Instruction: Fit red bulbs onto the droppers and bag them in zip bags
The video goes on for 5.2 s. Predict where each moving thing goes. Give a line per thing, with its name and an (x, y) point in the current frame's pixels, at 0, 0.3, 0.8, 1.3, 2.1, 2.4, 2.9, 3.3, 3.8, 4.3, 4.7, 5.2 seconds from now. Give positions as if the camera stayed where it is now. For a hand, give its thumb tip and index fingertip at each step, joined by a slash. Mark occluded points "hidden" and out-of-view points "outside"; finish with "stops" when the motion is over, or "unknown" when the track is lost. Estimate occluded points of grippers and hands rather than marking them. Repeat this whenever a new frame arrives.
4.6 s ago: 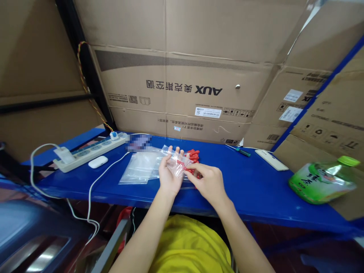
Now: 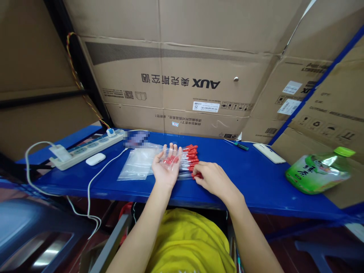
clear zip bag: (167, 159) (167, 158) (175, 156) (174, 157) (175, 158) (172, 157) (172, 157) (170, 158) (173, 160) (175, 158) stops
dropper with red bulb: (188, 176) (203, 166) (186, 157) (177, 158) hidden hidden hidden hidden hidden hidden hidden hidden
dropper with red bulb: hidden hidden hidden hidden hidden (190, 178) (192, 182) (200, 164) (177, 167) (176, 163) hidden hidden
left hand: (166, 152)/(165, 146) (164, 152)/(163, 145) (173, 152)/(174, 142) (173, 152)/(173, 142) (173, 152)/(174, 145) (169, 151)/(169, 146) (169, 151)/(168, 145) (165, 152)/(165, 145) (171, 153)/(169, 148) (173, 151)/(171, 145) (175, 152)/(176, 144) (171, 150)/(173, 139)
right hand: (198, 177)/(195, 178) (211, 169)/(208, 170) (192, 160)/(194, 162) (189, 162)/(186, 161) (194, 165)/(197, 165) (202, 185)/(201, 179) (204, 179)/(203, 177) (217, 166)/(215, 167) (184, 173)/(186, 173) (182, 169)/(180, 169) (180, 168)/(184, 168) (183, 165)/(190, 164)

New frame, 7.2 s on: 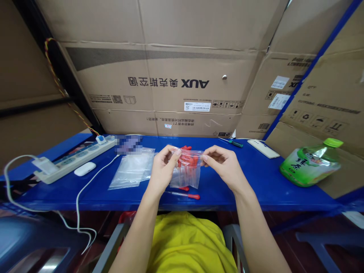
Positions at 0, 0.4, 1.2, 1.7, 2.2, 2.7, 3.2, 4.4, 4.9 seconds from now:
clear zip bag: (186, 168) (191, 171) (194, 172) (202, 157) (196, 136) (195, 137) (193, 138) (189, 143) (189, 144)
left hand: (184, 150)/(180, 156) (193, 162)/(190, 154) (195, 158)/(195, 160) (208, 142)/(209, 146) (197, 121)/(197, 124) (196, 122)/(195, 123) (196, 122)/(195, 125) (197, 125)/(192, 129) (197, 126)/(192, 129)
right hand: (201, 158)/(202, 159) (197, 160)/(199, 163) (196, 158)/(200, 162) (212, 142)/(210, 145) (202, 121)/(198, 122) (201, 121)/(198, 121) (199, 125)/(198, 124) (198, 129)/(200, 132) (195, 134)/(197, 133)

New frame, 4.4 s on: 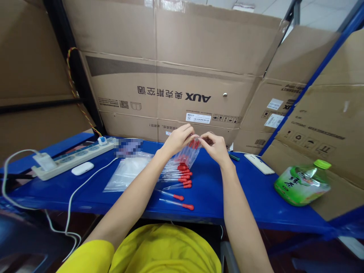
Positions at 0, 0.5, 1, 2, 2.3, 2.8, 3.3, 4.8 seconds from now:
clear zip bag: (188, 152) (188, 153) (193, 154) (192, 157) (193, 156) (195, 151) stops
left hand: (197, 136)/(192, 139) (197, 136)/(193, 139) (199, 136)/(191, 139) (198, 142)/(196, 146) (199, 140)/(196, 144) (197, 136)/(195, 139) (197, 136)/(195, 139) (200, 138)/(201, 141)
right hand: (198, 140)/(199, 142) (195, 144)/(196, 143) (199, 138)/(201, 140) (197, 142)/(201, 134) (197, 141)/(198, 143) (200, 138)/(201, 141) stops

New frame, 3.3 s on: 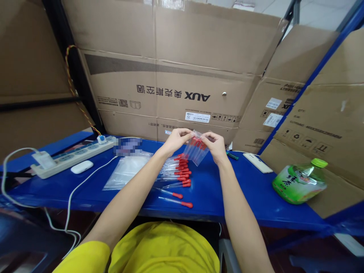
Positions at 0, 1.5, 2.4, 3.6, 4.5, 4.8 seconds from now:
clear zip bag: (196, 149) (195, 149) (195, 149) (200, 159) (210, 165) (211, 168)
left hand: (196, 134)/(195, 138) (199, 137)/(200, 139) (198, 136)/(197, 138) (204, 144)/(201, 148) (206, 148)/(202, 152) (204, 154)/(197, 158)
right hand: (199, 136)/(201, 139) (199, 139)/(200, 142) (200, 139)/(202, 142) (211, 145)/(213, 150) (211, 159)/(213, 159) (211, 159)/(215, 158)

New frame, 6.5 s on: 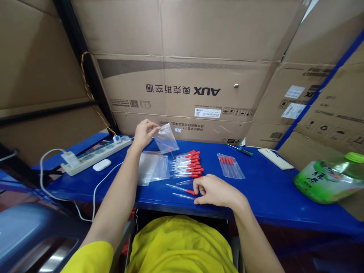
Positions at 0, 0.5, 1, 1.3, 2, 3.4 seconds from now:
clear zip bag: (166, 138) (193, 146) (217, 150) (215, 151) (217, 148) (206, 154)
left hand: (160, 127)/(159, 128) (194, 143)/(197, 140) (206, 153)/(209, 145) (209, 156)/(210, 153) (209, 154)/(208, 153) (207, 151)/(206, 156)
right hand: (196, 205)/(199, 197) (207, 152)/(209, 144) (207, 153)/(208, 153) (209, 151)/(210, 154) (210, 151)/(210, 154) (205, 155)/(209, 156)

